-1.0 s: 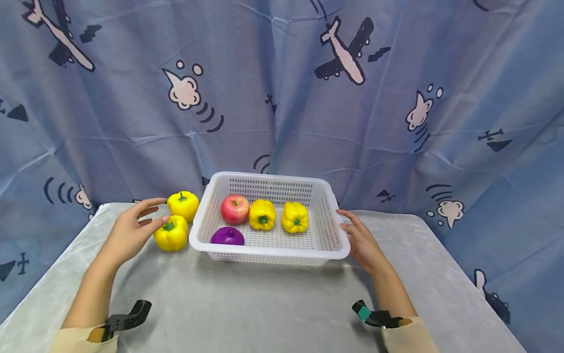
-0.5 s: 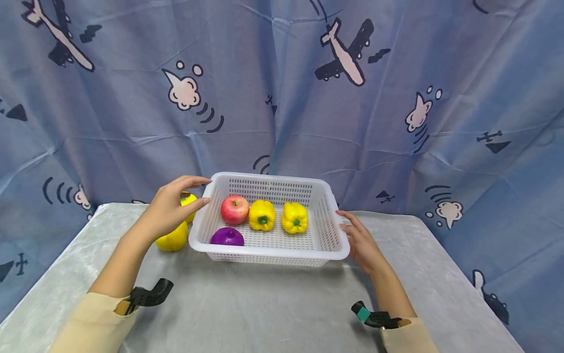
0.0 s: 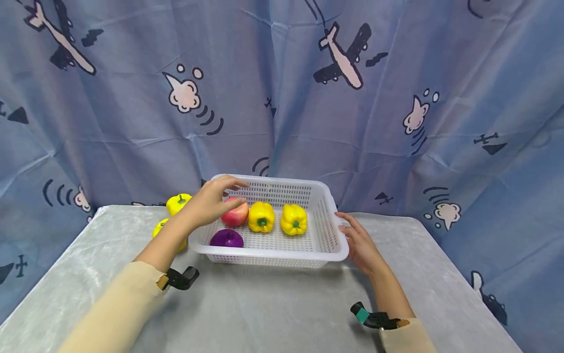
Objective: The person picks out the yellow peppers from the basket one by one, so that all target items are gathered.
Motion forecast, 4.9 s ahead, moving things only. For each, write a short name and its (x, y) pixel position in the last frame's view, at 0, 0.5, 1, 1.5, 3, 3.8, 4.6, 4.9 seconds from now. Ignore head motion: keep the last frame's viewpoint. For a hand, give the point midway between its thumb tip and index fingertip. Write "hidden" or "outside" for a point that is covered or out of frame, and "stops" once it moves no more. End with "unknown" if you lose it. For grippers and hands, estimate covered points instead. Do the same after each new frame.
yellow bell pepper: (261, 217) (261, 217) (261, 217) (262, 219) (268, 226) stops
left hand: (257, 195) (274, 201) (281, 208) (279, 218) (281, 211) (280, 218) stops

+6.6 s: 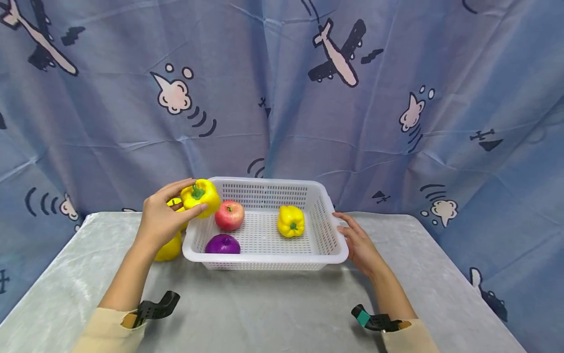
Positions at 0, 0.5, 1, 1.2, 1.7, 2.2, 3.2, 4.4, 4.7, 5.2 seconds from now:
yellow bell pepper: (201, 198) (164, 197) (146, 198) (141, 200) (139, 207) (139, 216) stops
left hand: (211, 192) (172, 192) (153, 192) (148, 193) (148, 201) (148, 209) (147, 211) (143, 194) (172, 186) (232, 190)

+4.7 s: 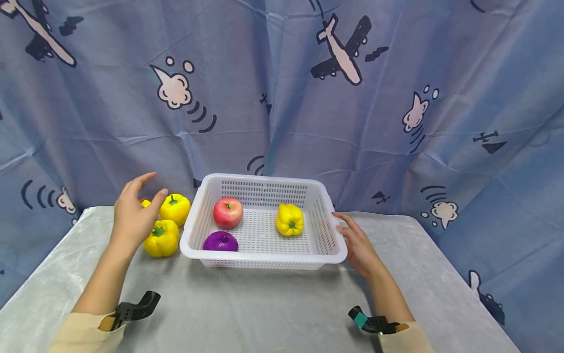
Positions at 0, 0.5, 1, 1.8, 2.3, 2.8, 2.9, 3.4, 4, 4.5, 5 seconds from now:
left hand: (171, 182) (231, 188) (278, 192) (307, 205) (309, 206) (305, 211) (306, 211) (304, 208) (308, 206) stops

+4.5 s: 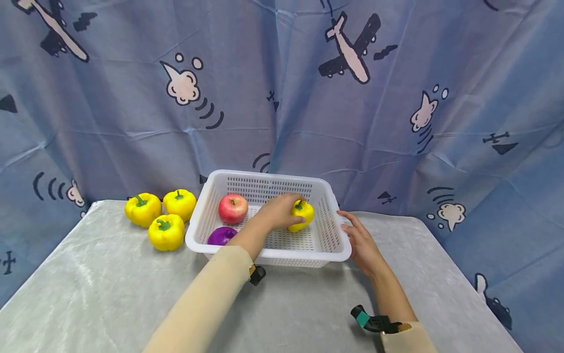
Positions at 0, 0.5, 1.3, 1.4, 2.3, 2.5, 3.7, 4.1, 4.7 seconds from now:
yellow bell pepper: (300, 216) (301, 213) (287, 212) (282, 214) (218, 223) (209, 222) (155, 219) (126, 220) (122, 228)
left hand: (315, 210) (315, 206) (301, 209) (297, 210) (229, 221) (217, 221) (163, 217) (138, 214) (135, 220)

